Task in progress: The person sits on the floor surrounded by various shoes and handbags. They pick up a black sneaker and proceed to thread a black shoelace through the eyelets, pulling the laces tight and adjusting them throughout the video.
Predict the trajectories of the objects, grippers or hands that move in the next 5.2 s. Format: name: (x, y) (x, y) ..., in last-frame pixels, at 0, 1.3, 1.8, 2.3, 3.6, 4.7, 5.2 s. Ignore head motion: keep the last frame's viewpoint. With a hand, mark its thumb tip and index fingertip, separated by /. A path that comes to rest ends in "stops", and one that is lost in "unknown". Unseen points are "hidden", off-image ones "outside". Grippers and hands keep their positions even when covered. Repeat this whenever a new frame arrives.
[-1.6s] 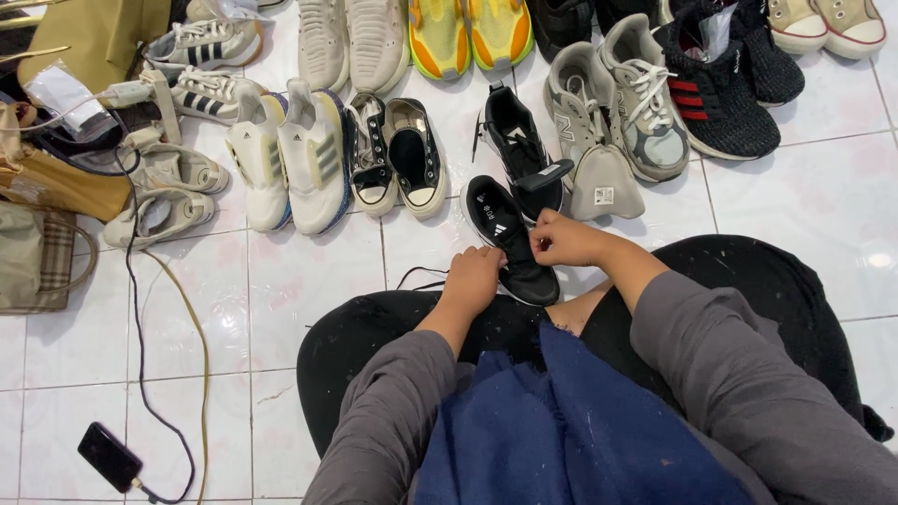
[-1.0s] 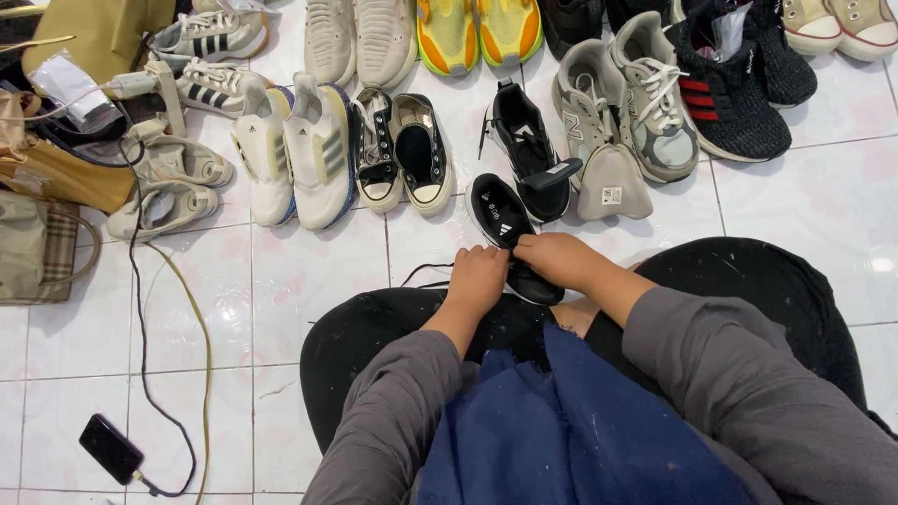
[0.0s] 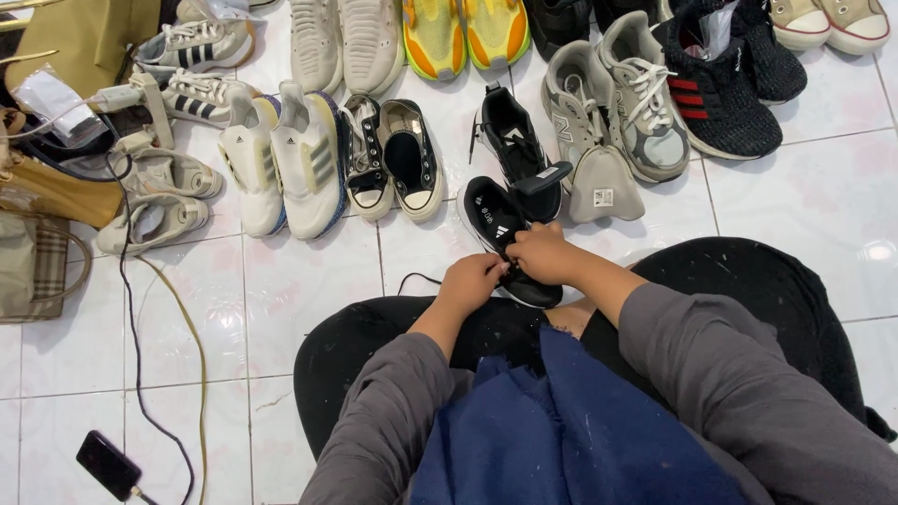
black sneaker with white logo: (505, 238) (502, 240) (501, 241) (502, 242) (502, 244) (505, 242) (485, 227)
black shoelace: (417, 278) (422, 275) (417, 274) (419, 274) (425, 280) (486, 267) (462, 258)
left hand: (503, 263)/(504, 272) (494, 269)/(494, 263) (497, 264)/(500, 267) (501, 266)/(500, 265) (498, 274)/(502, 280) (479, 262)/(475, 267) (437, 271)/(418, 270)
right hand: (516, 255)/(512, 260) (519, 265)/(510, 259) (513, 257)/(515, 263) (520, 258)/(517, 263) (513, 269)/(512, 268) (511, 240)/(510, 202) (514, 223)/(514, 212)

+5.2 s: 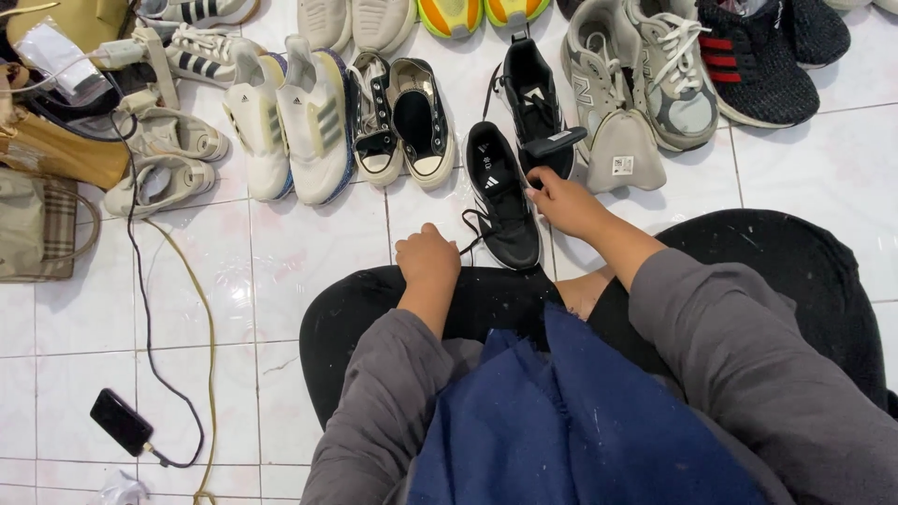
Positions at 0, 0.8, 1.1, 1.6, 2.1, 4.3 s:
black shoelace: (476, 229) (458, 234) (444, 237) (445, 232) (439, 233) hidden
left hand: (450, 241)/(430, 240) (508, 213)/(510, 207) (512, 211)/(511, 208) (524, 211)/(517, 200) (513, 209)/(514, 207) (498, 219)/(495, 210)
right hand: (532, 194)/(531, 182) (544, 203)/(542, 201) (536, 210)/(531, 203) stops

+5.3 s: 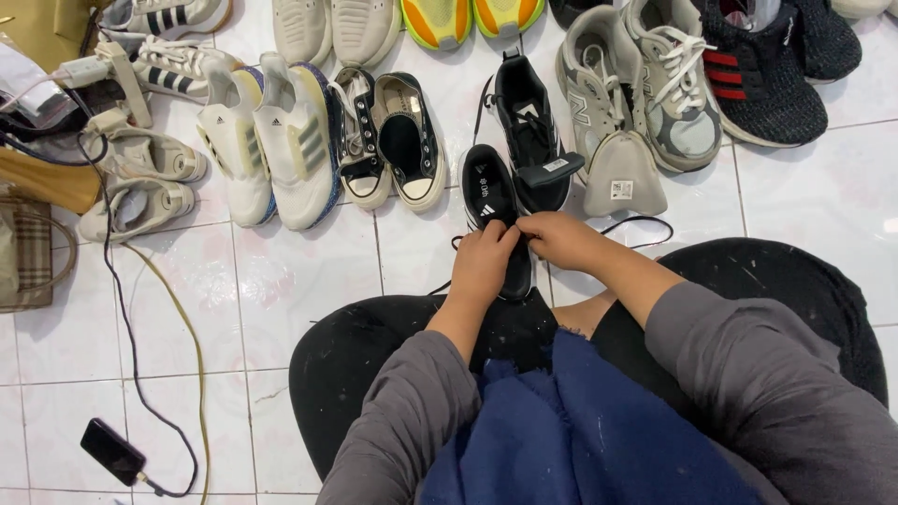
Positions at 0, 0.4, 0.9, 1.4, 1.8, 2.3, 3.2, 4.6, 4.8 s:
black shoelace: (638, 220) (641, 219) (567, 249) (628, 220) (631, 218) (632, 220) (614, 240) (534, 241) (532, 236)
right hand: (535, 241)/(514, 234) (527, 232)/(524, 244) (524, 233)/(526, 242) (533, 231)/(525, 233) (550, 229)/(530, 225) (531, 236)/(528, 234) (531, 235)/(531, 249) (532, 228)/(536, 252) (530, 232)/(535, 245)

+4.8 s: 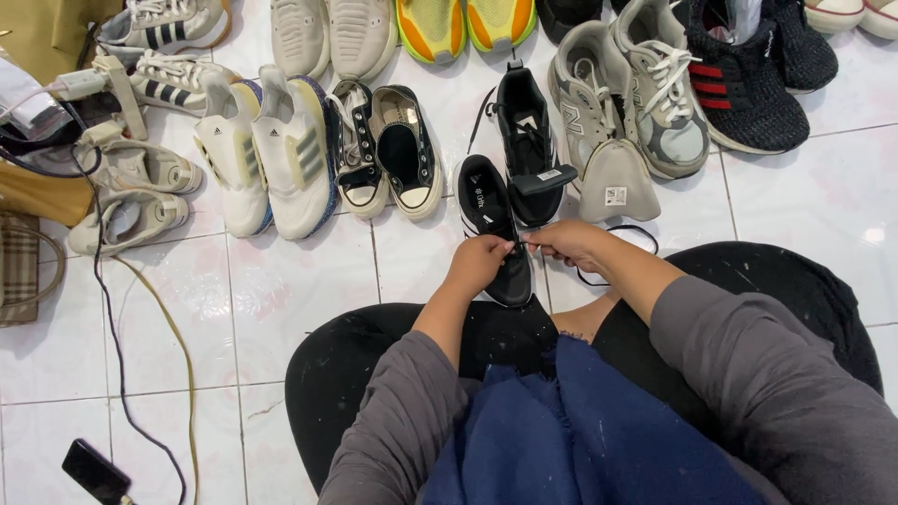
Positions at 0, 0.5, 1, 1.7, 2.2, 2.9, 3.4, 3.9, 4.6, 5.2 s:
black shoelace: (528, 243) (525, 244) (522, 239) (629, 212) (689, 212) (531, 239) (572, 239) (571, 242) (464, 264) (460, 263)
left hand: (508, 245)/(510, 247) (510, 250)/(510, 247) (510, 249)/(511, 234) (480, 238)/(482, 218) (481, 238)/(494, 243) (481, 228)/(450, 222) (468, 238)/(464, 237) (466, 237)/(464, 237) (471, 241)/(468, 237) (460, 249)/(464, 246)
right hand: (525, 239)/(530, 252) (527, 243)/(522, 245) (532, 234)/(523, 235) (733, 151)/(738, 129) outside/(877, 186) (521, 244)/(518, 239) (483, 233)/(484, 232) (486, 235)/(486, 238) (480, 236)/(482, 243) (495, 217)/(484, 199)

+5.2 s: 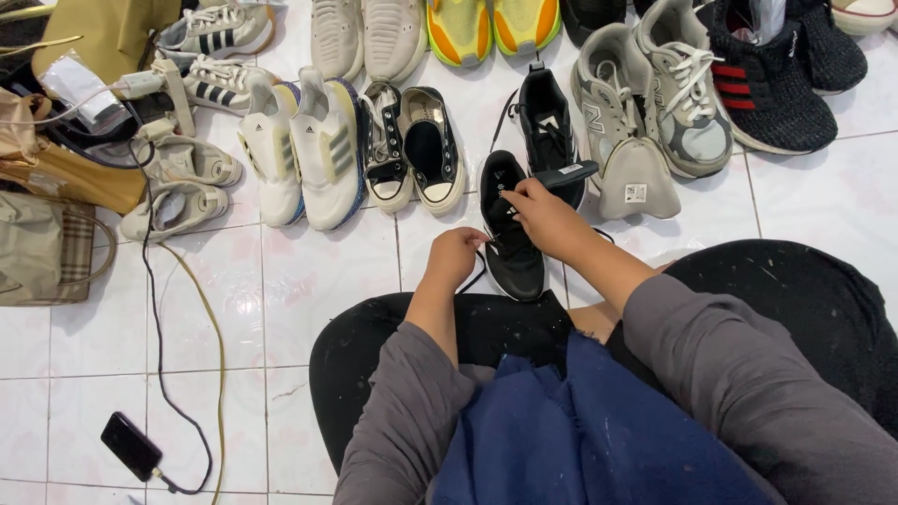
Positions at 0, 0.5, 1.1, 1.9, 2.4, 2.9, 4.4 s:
black shoelace: (480, 257) (474, 235) (386, 258) (415, 255) (476, 262) (461, 309) (451, 243)
left hand: (480, 243)/(484, 240) (443, 235)/(444, 236) (245, 297)/(251, 296) (496, 255)/(489, 261) (438, 295)/(466, 284) (348, 427)/(372, 418) (520, 227)/(519, 229)
right hand: (516, 211)/(505, 193) (522, 204)/(507, 187) (519, 207)/(504, 198) (518, 210)/(503, 193) (518, 210)/(497, 192) (527, 216)/(507, 208) (542, 233)/(536, 223)

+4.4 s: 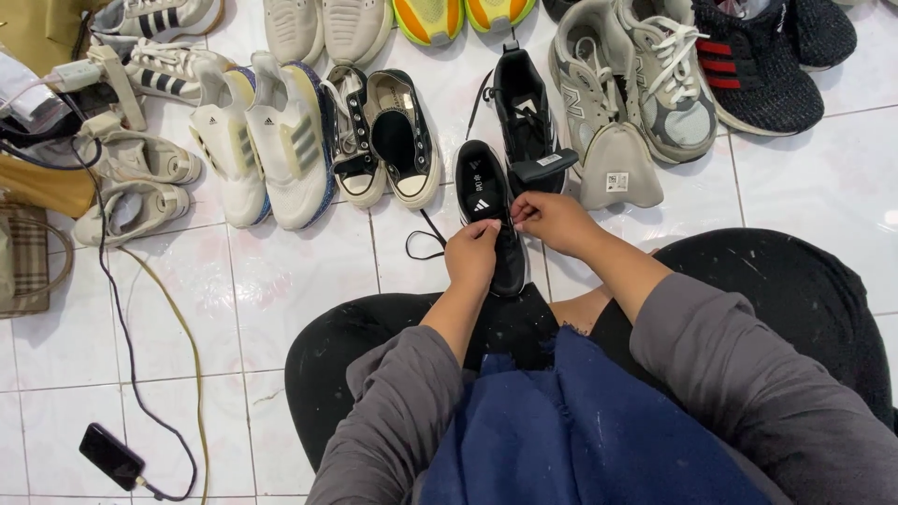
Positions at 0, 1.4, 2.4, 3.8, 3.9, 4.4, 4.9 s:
black shoelace: (425, 241) (422, 241) (421, 240) (683, 156) (682, 159) (576, 211) (633, 191)
left hand: (496, 222)/(496, 223) (498, 227)/(498, 227) (502, 225)/(502, 225) (472, 218)/(481, 199) (471, 210)/(476, 196) (477, 231)/(485, 216) (484, 230)/(492, 214)
right hand: (519, 227)/(513, 217) (517, 223)/(515, 218) (524, 217)/(519, 218) outside outside (591, 155)/(590, 151) (504, 206)/(509, 211)

